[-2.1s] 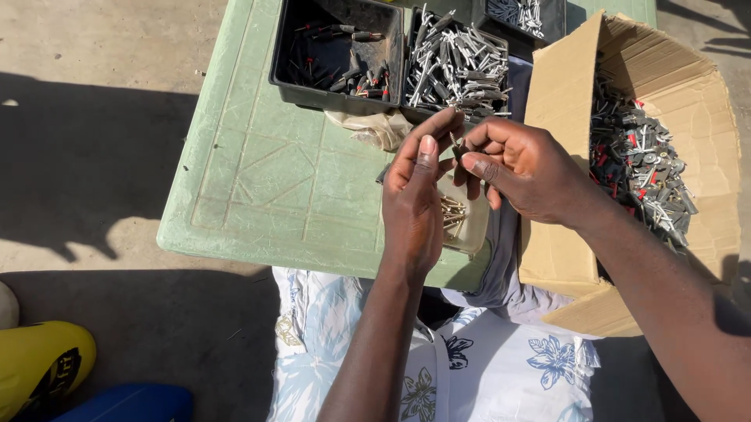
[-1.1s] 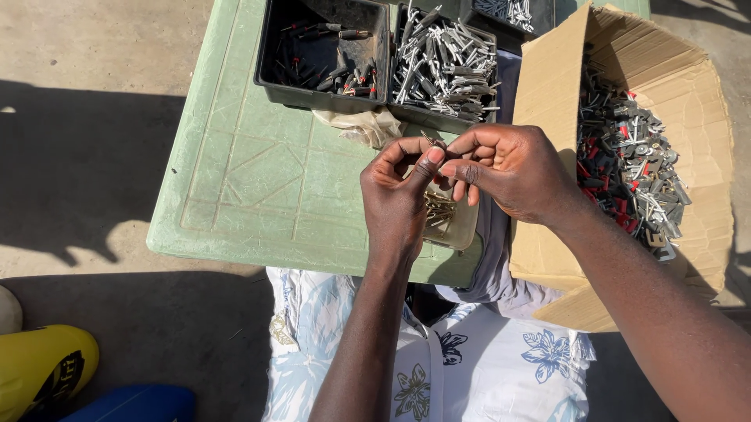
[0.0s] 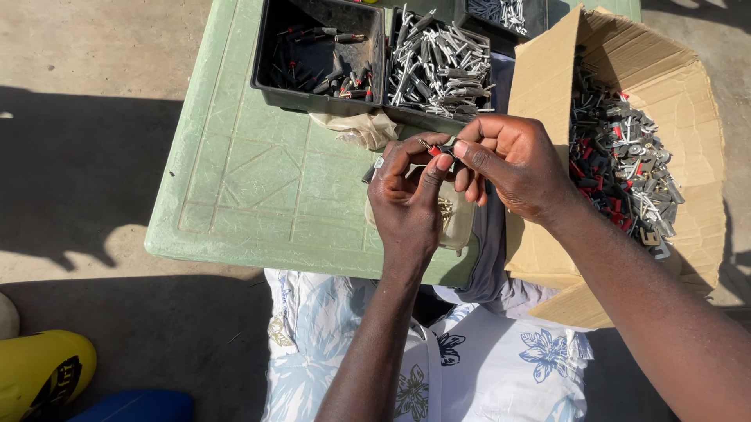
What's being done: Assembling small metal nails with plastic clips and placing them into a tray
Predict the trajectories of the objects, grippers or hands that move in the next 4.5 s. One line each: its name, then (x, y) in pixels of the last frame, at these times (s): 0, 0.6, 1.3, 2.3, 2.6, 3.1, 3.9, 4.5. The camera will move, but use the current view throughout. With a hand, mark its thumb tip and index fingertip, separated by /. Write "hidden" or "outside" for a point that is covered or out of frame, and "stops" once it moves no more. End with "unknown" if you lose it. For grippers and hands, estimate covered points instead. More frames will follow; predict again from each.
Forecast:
black plastic sleeve: (452, 151) (479, 137) (473, 156) (489, 147) (491, 149) (489, 151) hidden hidden
red plastic insert: (435, 151) (414, 141) (440, 144) (446, 151) (446, 150) (447, 155) (461, 157) hidden
brass nail: (424, 143) (409, 127) (435, 130) (446, 135) (447, 138) (445, 142) (449, 141) hidden
left hand: (445, 152)/(440, 144) (416, 142)/(425, 114) (441, 145)/(443, 119) (451, 160)/(443, 129) (447, 155)/(444, 128) (438, 152)/(447, 137) (439, 152)/(439, 141) (418, 168)/(418, 170)
right hand: (454, 148)/(453, 162) (487, 121)/(471, 127) (474, 130)/(456, 134) (446, 142)/(442, 143) (453, 142)/(449, 147) (451, 153)/(448, 156) (465, 159)/(455, 156) (656, 151)/(643, 156)

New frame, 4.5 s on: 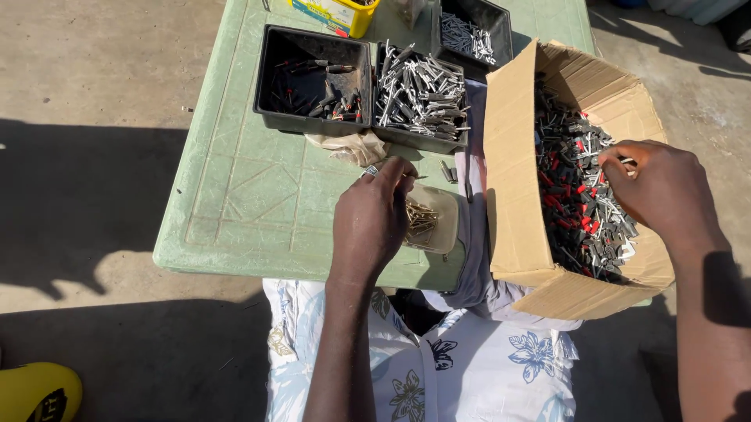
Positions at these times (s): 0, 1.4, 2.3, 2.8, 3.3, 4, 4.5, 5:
handful of black plastic clips: hidden (328, 102) (359, 136) (386, 161) (374, 176) (385, 176) (401, 183) (403, 191)
black clip with red insert: hidden hidden hidden hidden hidden (433, 146) (444, 166) (444, 168)
left hand: (406, 180)/(406, 182) (365, 162)/(372, 169) (297, 146)/(333, 119) (346, 152)/(367, 144) (355, 158)/(382, 150) (390, 147)/(395, 171) (436, 158)/(438, 162) (436, 164)/(441, 172)
right hand: (612, 162)/(602, 167) (332, 113)/(321, 95) (352, 134)/(328, 125) (362, 159)/(351, 149) (446, 124)/(427, 108) (432, 160)/(421, 135) (429, 176)/(417, 146) (438, 179)/(431, 157)

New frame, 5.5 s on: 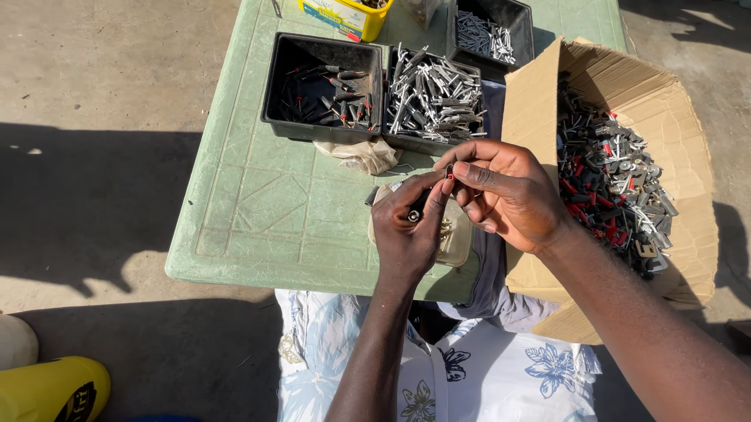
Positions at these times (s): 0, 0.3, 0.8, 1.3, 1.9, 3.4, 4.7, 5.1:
handful of black plastic clips: (417, 210) (418, 213) (412, 204) (379, 193) (387, 193) (362, 189) (406, 190) (415, 188)
black clip with red insert: (451, 172) (458, 172) (472, 172) hidden hidden hidden hidden hidden
left hand: (447, 179)/(450, 174) (444, 183)/(448, 175) (455, 176)/(459, 178) (410, 164)/(423, 172) (418, 162)/(426, 171) (341, 164)/(364, 160) (416, 167)/(428, 165) (432, 171)/(431, 174)
right hand: (457, 166)/(441, 163) (454, 175)/(444, 166) (463, 184)/(458, 165) (557, 153)/(561, 145) (447, 194)/(455, 202) (428, 186)/(428, 184) (438, 171)/(435, 159) (433, 165)/(434, 163)

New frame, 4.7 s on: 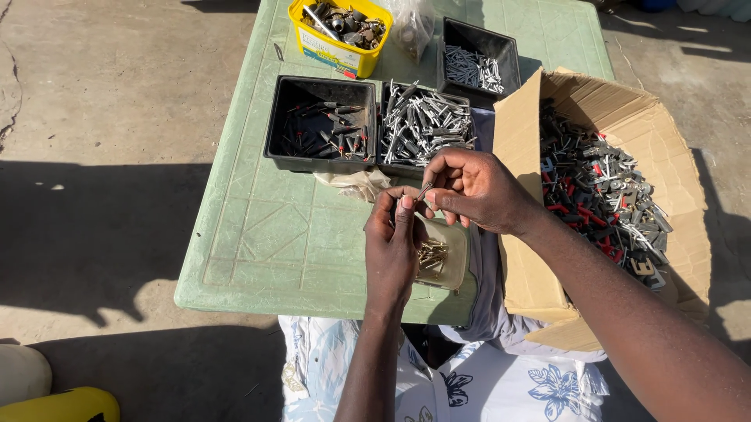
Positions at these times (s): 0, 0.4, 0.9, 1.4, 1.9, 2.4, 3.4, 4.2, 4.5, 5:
handful of black plastic clips: (398, 217) (405, 215) (394, 223) (393, 231) (388, 219) (397, 221) (405, 254) (401, 258) (406, 257) (396, 237)
black plastic sleeve: (424, 192) (418, 199) (427, 203) (446, 167) (445, 183) (445, 185) hidden (634, 112) (607, 194) hidden
red plastic insert: hidden hidden (418, 205) (424, 207) (416, 193) (419, 198) (430, 212) (601, 115) hidden hidden
left hand: (406, 195)/(418, 192) (421, 199)/(421, 201) (406, 196)/(417, 215) (416, 203)/(424, 222) (403, 197)/(411, 206) (407, 199)/(416, 214) (422, 211)/(424, 234) (411, 216)/(410, 243) (420, 212)/(421, 240) (415, 214)/(433, 208)
right hand: (427, 198)/(424, 187) (422, 193)/(423, 191) (423, 208)/(419, 196) (448, 175)/(437, 169) (421, 194)/(426, 203) (424, 200)/(424, 199) (430, 209)/(429, 210) (594, 126)/(597, 111) (580, 205)/(579, 198) (467, 160)/(465, 164)

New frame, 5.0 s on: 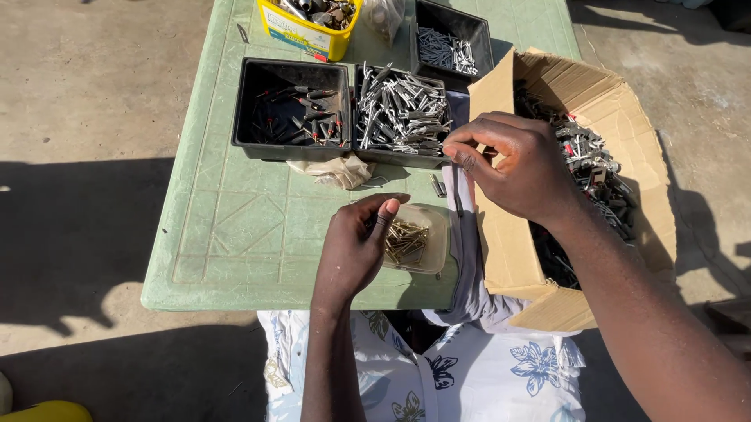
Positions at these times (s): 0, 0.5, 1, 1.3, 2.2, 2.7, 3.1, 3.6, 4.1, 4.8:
handful of black plastic clips: (377, 224) (367, 205) (381, 217) (381, 218) (384, 218) (381, 216) (388, 221) (396, 227) (380, 232) (376, 217)
black plastic sleeve: hidden (400, 183) (404, 184) (405, 186) (446, 153) (456, 172) hidden hidden hidden hidden
brass nail: hidden hidden hidden hidden hidden hidden hidden hidden (392, 187) (405, 218)
left hand: (395, 199)/(413, 193) (403, 187)/(396, 187) (400, 190)/(403, 193) (393, 188)/(409, 204) (404, 188)/(424, 204) (398, 183)/(415, 199) (400, 183)/(414, 196) (390, 181)/(411, 208) (383, 185)/(402, 212) (404, 201)/(403, 218)
right hand: (446, 141)/(444, 146) (401, 180)/(397, 166) (405, 187)/(404, 181) (408, 186)/(404, 179) (448, 144)/(425, 161) (439, 160)/(441, 178) (401, 172)/(404, 178) (408, 182)/(406, 182) (469, 122)/(459, 129) (550, 118)/(549, 130)

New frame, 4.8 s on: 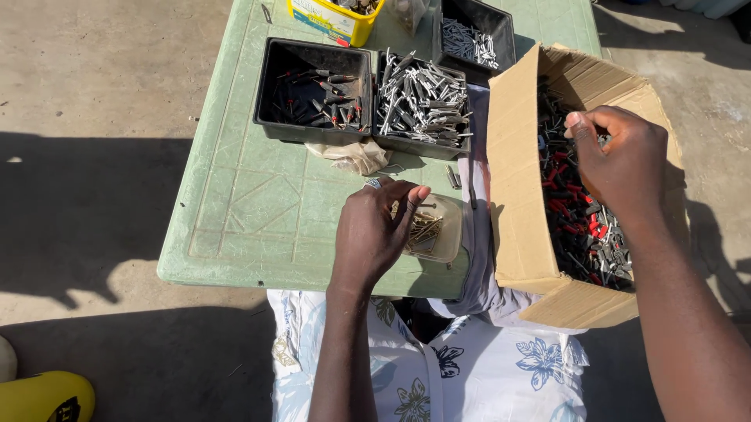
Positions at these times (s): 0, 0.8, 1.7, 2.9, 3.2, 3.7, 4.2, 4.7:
handful of black plastic clips: (396, 203) (391, 187) hidden hidden hidden hidden hidden hidden
left hand: (427, 188)/(421, 205) (360, 167)/(394, 137) (408, 172)/(398, 161) (407, 172)/(397, 165) (418, 173)/(402, 162) (396, 171)/(390, 170) (416, 171)/(409, 170) (402, 169)/(404, 176)
right hand: (574, 115)/(571, 128) (399, 192)/(403, 181) (411, 181)/(415, 179) (416, 163)/(413, 179) (422, 157)/(424, 184) (419, 172)/(427, 197) (420, 171)/(418, 188) (415, 178)/(423, 205)

